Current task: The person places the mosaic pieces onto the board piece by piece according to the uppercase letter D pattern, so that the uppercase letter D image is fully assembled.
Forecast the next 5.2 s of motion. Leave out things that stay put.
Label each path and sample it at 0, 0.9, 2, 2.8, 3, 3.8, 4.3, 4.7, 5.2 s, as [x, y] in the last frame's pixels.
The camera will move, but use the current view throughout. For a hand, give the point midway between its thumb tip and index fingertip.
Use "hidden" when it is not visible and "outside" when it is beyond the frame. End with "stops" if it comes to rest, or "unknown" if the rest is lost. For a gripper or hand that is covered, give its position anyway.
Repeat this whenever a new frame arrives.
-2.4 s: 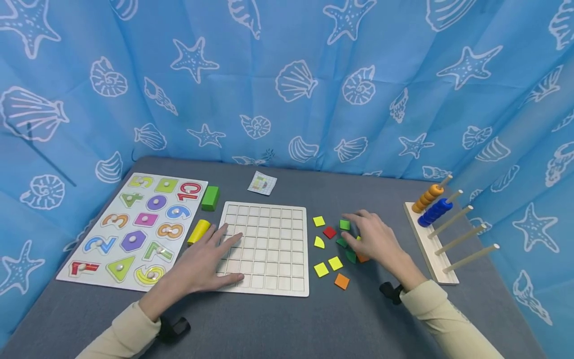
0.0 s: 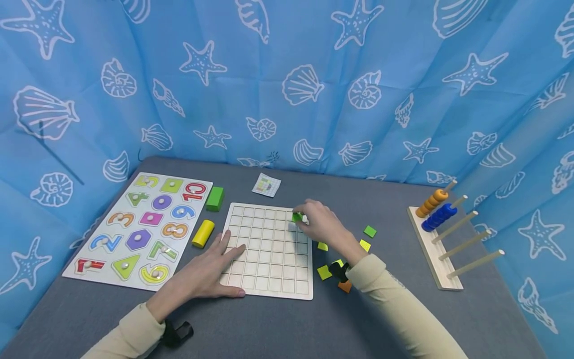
green square tile: [297, 216] [250, 218] [246, 219] stops
right hand: [300, 220] [253, 220] [251, 221] [250, 222] [250, 223] [284, 220] [313, 226] [336, 233] [360, 236]

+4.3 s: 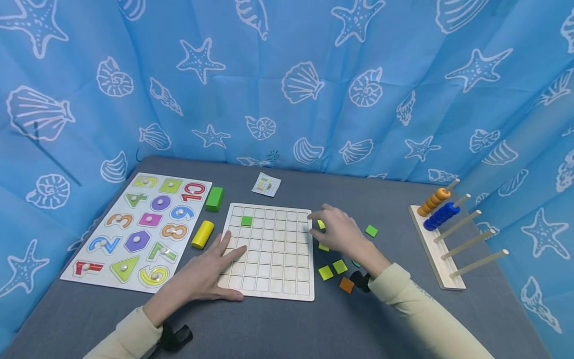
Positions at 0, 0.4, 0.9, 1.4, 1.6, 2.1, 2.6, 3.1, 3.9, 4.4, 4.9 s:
green square tile: [371, 230] [371, 231] [371, 231] [371, 231] [371, 230] [370, 231] [369, 233] [368, 234] [344, 224] [315, 216] [284, 221]
right hand: [314, 226] [337, 233] [361, 235] [372, 234] [375, 234] [376, 233] [375, 235] [373, 236] [349, 226] [319, 218] [289, 224]

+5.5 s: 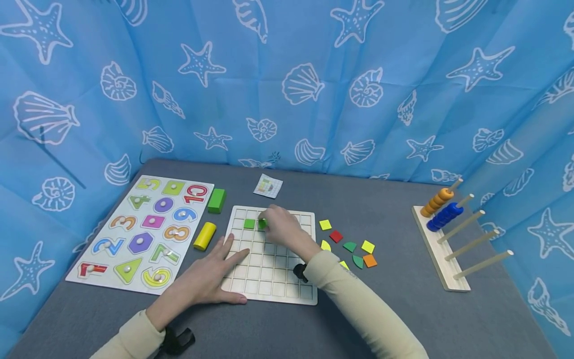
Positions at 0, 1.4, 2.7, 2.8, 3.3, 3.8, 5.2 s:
yellow square tile: [325, 224] [325, 224] hidden hidden [325, 225] [327, 226] [311, 221]
right hand: [268, 225] [264, 225] [310, 220] [315, 220] [330, 228] [330, 228] [314, 224]

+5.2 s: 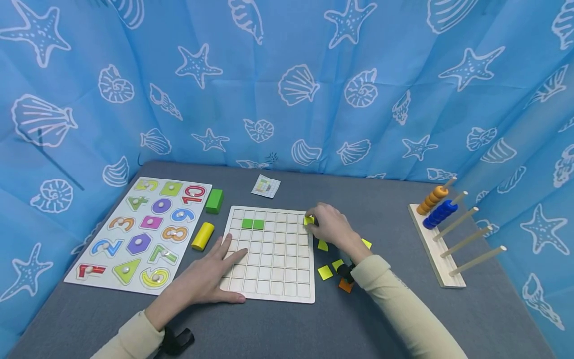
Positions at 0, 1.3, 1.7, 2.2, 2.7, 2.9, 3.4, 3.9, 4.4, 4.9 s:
yellow square tile: [309, 220] [271, 225] stops
right hand: [311, 223] [274, 227] [272, 227] [273, 225] [276, 224] [282, 225] [303, 234] [333, 243] [346, 247] [342, 250]

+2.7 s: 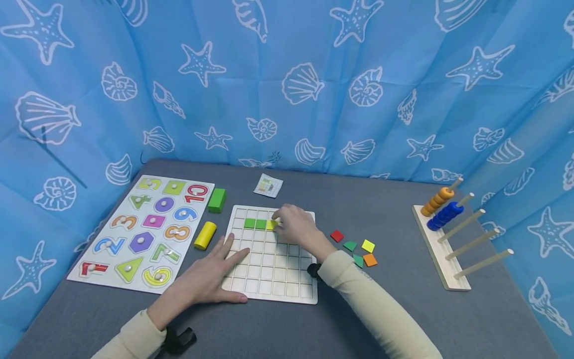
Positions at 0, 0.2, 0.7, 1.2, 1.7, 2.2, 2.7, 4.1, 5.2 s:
dark green quarter-circle tile: hidden hidden hidden hidden [351, 247] [346, 247] [346, 248] [305, 236] [282, 235]
right hand: [279, 224] [285, 226] [306, 234] [336, 244] [349, 248] [345, 251] [346, 250] [305, 239] [282, 239]

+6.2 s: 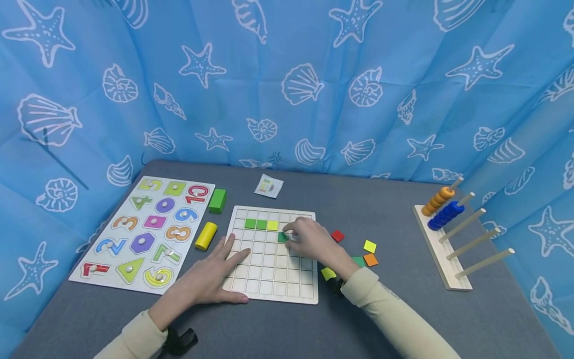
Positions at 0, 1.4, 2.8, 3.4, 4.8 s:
red square tile: [337, 236] [338, 237] [329, 236] [309, 242] [282, 248]
right hand: [290, 238] [339, 239] [331, 239] [310, 244] [285, 251]

